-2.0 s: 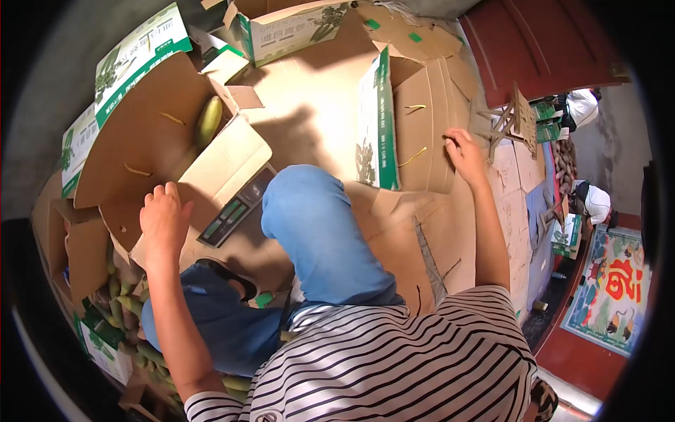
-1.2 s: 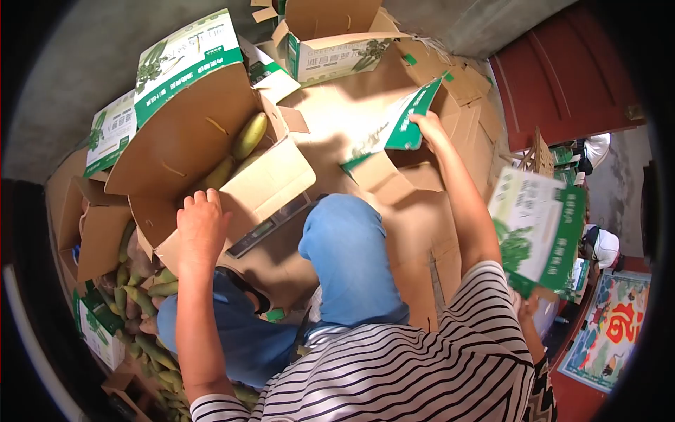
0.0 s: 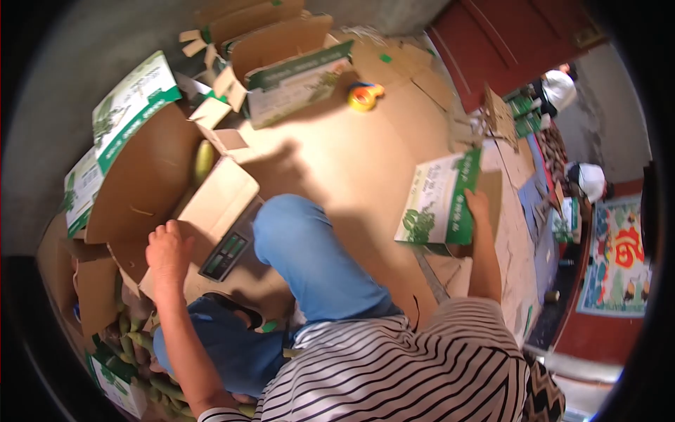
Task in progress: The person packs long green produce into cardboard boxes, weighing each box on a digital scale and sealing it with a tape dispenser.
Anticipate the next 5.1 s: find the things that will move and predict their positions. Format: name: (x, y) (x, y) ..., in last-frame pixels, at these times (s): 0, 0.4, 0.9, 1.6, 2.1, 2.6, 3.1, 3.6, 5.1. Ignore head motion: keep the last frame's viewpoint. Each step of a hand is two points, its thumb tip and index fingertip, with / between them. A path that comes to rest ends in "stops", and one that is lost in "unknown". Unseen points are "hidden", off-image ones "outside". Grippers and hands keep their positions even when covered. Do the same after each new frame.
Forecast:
green and white cardboard box: (443, 200) (432, 114) outside (130, 96) stops
long green radish: hidden hidden hidden hidden hidden hidden (220, 349) (232, 347) (180, 223)
left hand: (189, 241)/(172, 228) (190, 238)/(174, 229) (194, 236)/(178, 225) (195, 235)/(177, 223) (187, 230)/(181, 225) (178, 242)/(163, 235) (208, 351)/(201, 354) (220, 337)/(209, 334) (232, 324)/(223, 331)
right hand: (465, 189)/(468, 193) (512, 133)/(503, 127) outside unknown

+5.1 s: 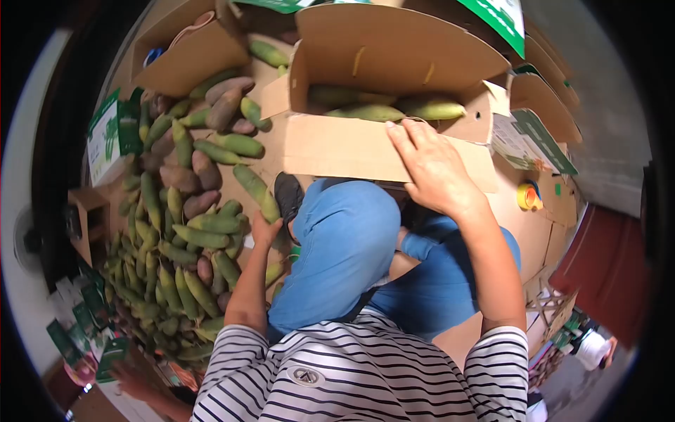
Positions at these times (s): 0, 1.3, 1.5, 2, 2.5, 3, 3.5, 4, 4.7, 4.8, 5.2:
long green radish: (270, 209) (367, 83) stops
long green radish: (250, 184) (250, 184) (252, 184) (249, 183) (380, 79) (378, 96) stops
long green radish: (214, 224) (214, 224) (214, 224) (214, 224) (214, 224) (214, 224) (213, 223) (213, 201) (444, 118) (444, 118) hidden
left hand: (281, 220)/(264, 214) (267, 208)/(254, 206) (268, 198)/(260, 204) (253, 194)/(255, 191) (350, 103)/(351, 56) (253, 227)/(246, 217) (229, 215)/(236, 223) (220, 219)/(225, 214) (323, 162)/(317, 128) (289, 183)/(283, 163) (280, 254)/(273, 241)
right hand: (414, 172)/(396, 123) (415, 166)/(394, 122) (413, 165)/(393, 120) (413, 167)/(399, 121) (410, 172)/(398, 122) (412, 168)/(396, 120) (408, 170)/(386, 117) (409, 171)/(399, 119) (413, 164)/(405, 125) (408, 169)/(405, 122) (424, 125)/(435, 126)

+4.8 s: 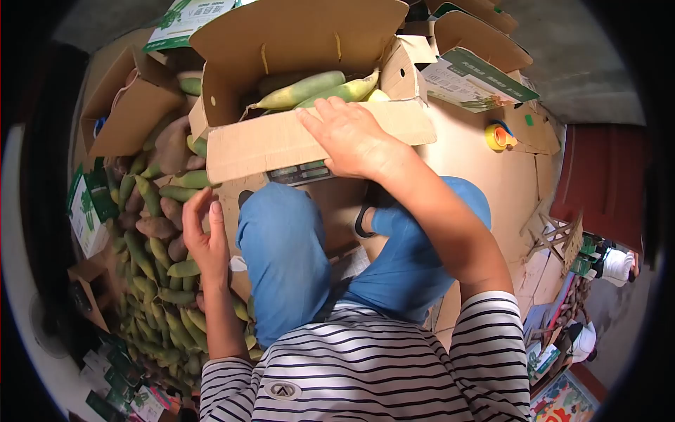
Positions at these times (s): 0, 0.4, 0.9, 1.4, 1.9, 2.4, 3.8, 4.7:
green and white cardboard box with produce: (308, 87) (308, 87) (308, 87) (308, 87) (308, 87) (308, 87) (410, 106) (476, 316)
long green radish: (301, 91) (301, 91) (301, 91) (301, 91) (301, 91) (301, 91) (389, 110) hidden
long green radish: (343, 92) hidden hidden hidden hidden hidden (438, 159) hidden
long green radish: (185, 269) (185, 269) (185, 269) (183, 266) (174, 245) (181, 208) stops
left hand: (221, 206)/(211, 190) (261, 269)/(252, 259) (215, 267)/(199, 260) (202, 259)/(198, 248) (173, 247)/(154, 247) (171, 205)/(149, 187) (428, 181)/(432, 178) (435, 173)/(432, 167)
right hand: (327, 154)/(307, 111) (306, 109)/(324, 104) (294, 137)/(316, 133) (294, 136)/(314, 133) (296, 131)/(317, 126) (308, 127)/(326, 124) (494, 118)/(502, 120) (480, 347)/(475, 354)

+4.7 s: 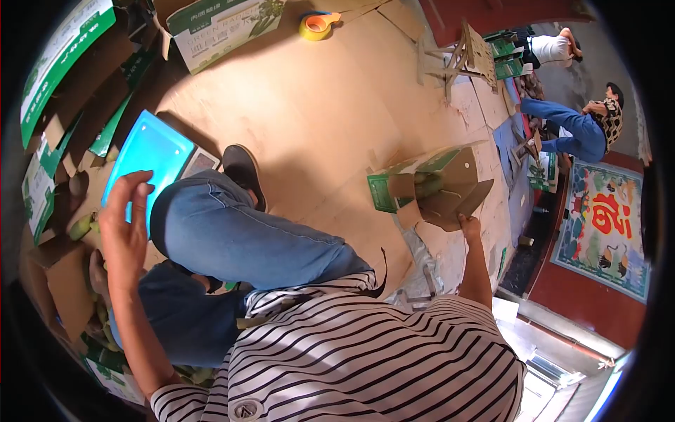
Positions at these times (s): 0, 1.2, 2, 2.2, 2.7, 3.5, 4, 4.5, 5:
green and white cardboard box with produce: (432, 188) (376, 214) stops
green and white cardboard box: (224, 23) (213, 7) (180, 87) (109, 143) (103, 164) (111, 176) stops
long green radish: hidden hidden hidden hidden hidden (214, 357) (217, 344) (86, 370) hidden
left hand: (143, 186)/(146, 178) (124, 207)/(117, 196) (42, 250)/(39, 245) (28, 296)/(25, 285) unknown
right hand: (458, 214)/(461, 222) (237, 6)/outside (202, 35)/(172, 39) (82, 121)/(63, 138) (111, 232)/(91, 234) (132, 235)/(92, 250) (132, 234)/(93, 251) (135, 236)/(93, 250) (134, 238)/(95, 259)

